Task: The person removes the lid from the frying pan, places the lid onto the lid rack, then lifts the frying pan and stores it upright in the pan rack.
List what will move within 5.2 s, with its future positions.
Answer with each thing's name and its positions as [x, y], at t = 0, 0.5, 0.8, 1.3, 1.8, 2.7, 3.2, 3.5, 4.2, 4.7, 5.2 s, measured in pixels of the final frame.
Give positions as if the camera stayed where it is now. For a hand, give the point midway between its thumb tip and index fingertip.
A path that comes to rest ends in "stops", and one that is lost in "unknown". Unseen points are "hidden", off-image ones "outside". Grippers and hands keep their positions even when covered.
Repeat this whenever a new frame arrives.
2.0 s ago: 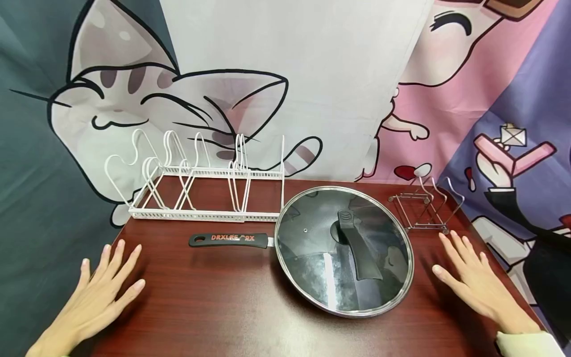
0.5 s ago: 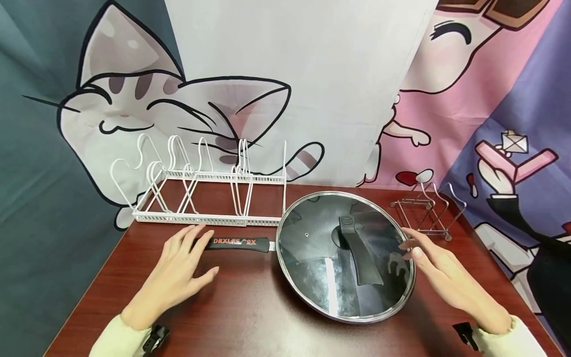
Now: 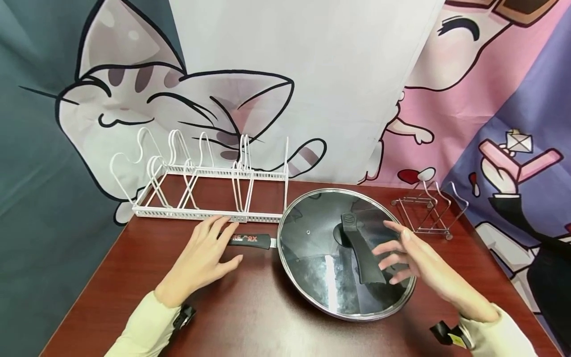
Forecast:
glass lid with black handle: [346, 252] [346, 252] [346, 252] [346, 252] [348, 253] [348, 253] [348, 253] [349, 254] [350, 254] [362, 246] [369, 243]
left hand: [237, 242] [250, 240] [254, 242] [252, 244] [258, 244] stops
right hand: [393, 229] [375, 226] [371, 221] [359, 217] [345, 224] [346, 229] [345, 230] [346, 231] [349, 231] [354, 222] [353, 224]

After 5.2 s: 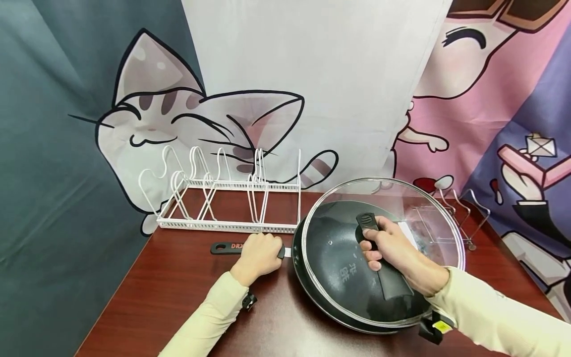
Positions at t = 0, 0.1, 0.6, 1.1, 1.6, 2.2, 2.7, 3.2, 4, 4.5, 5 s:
glass lid with black handle: [382, 250] [383, 247] [382, 233] [375, 223] [376, 222] [377, 223] [379, 215] [386, 206] [395, 198] [420, 181] [443, 170]
right hand: [364, 231] [363, 229] [356, 231] [345, 243] [348, 246] [351, 252] [351, 245] [354, 237] [360, 225] [381, 205] [405, 186]

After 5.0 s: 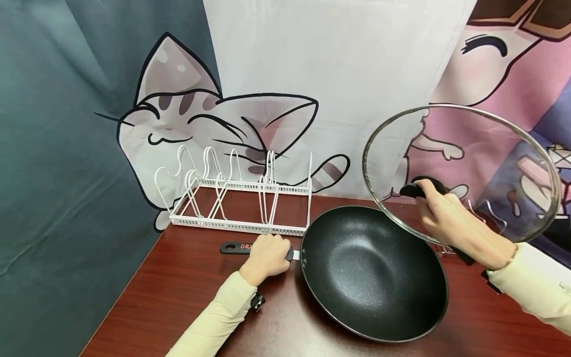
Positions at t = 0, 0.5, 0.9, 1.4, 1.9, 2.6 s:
glass lid with black handle: [459, 178] [474, 173] [476, 174] [492, 166] [500, 156] [505, 156]
right hand: [418, 192] [432, 184] [435, 184] [452, 173] [470, 164] [485, 172]

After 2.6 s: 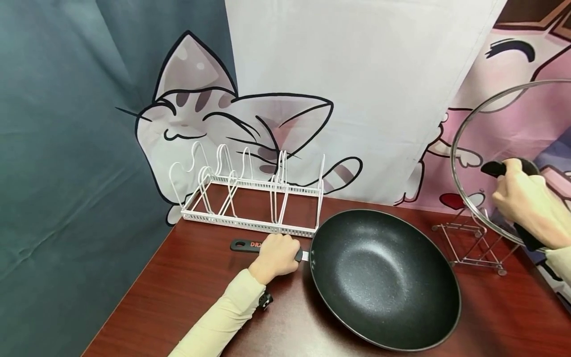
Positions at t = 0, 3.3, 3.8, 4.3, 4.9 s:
glass lid with black handle: [530, 165] hidden [525, 207] [521, 205] [519, 204]

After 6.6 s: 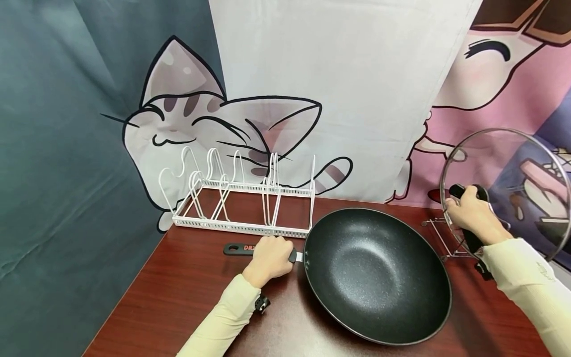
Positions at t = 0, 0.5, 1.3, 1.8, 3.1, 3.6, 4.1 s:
right hand: [463, 196] [462, 209] [439, 242] [437, 252] [438, 257] [438, 256] [436, 247]

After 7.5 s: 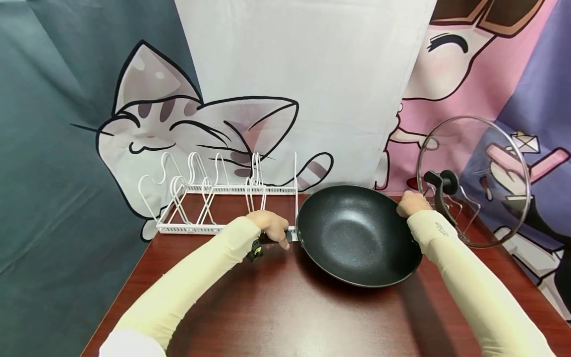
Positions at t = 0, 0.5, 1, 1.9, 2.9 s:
black frying pan: [359, 236] [359, 231] [355, 227] [349, 219] [352, 217]
left hand: [283, 248] [290, 257] [301, 264] [339, 271] [363, 262]
right hand: [405, 208] [395, 196] [384, 185] [356, 181] [341, 178]

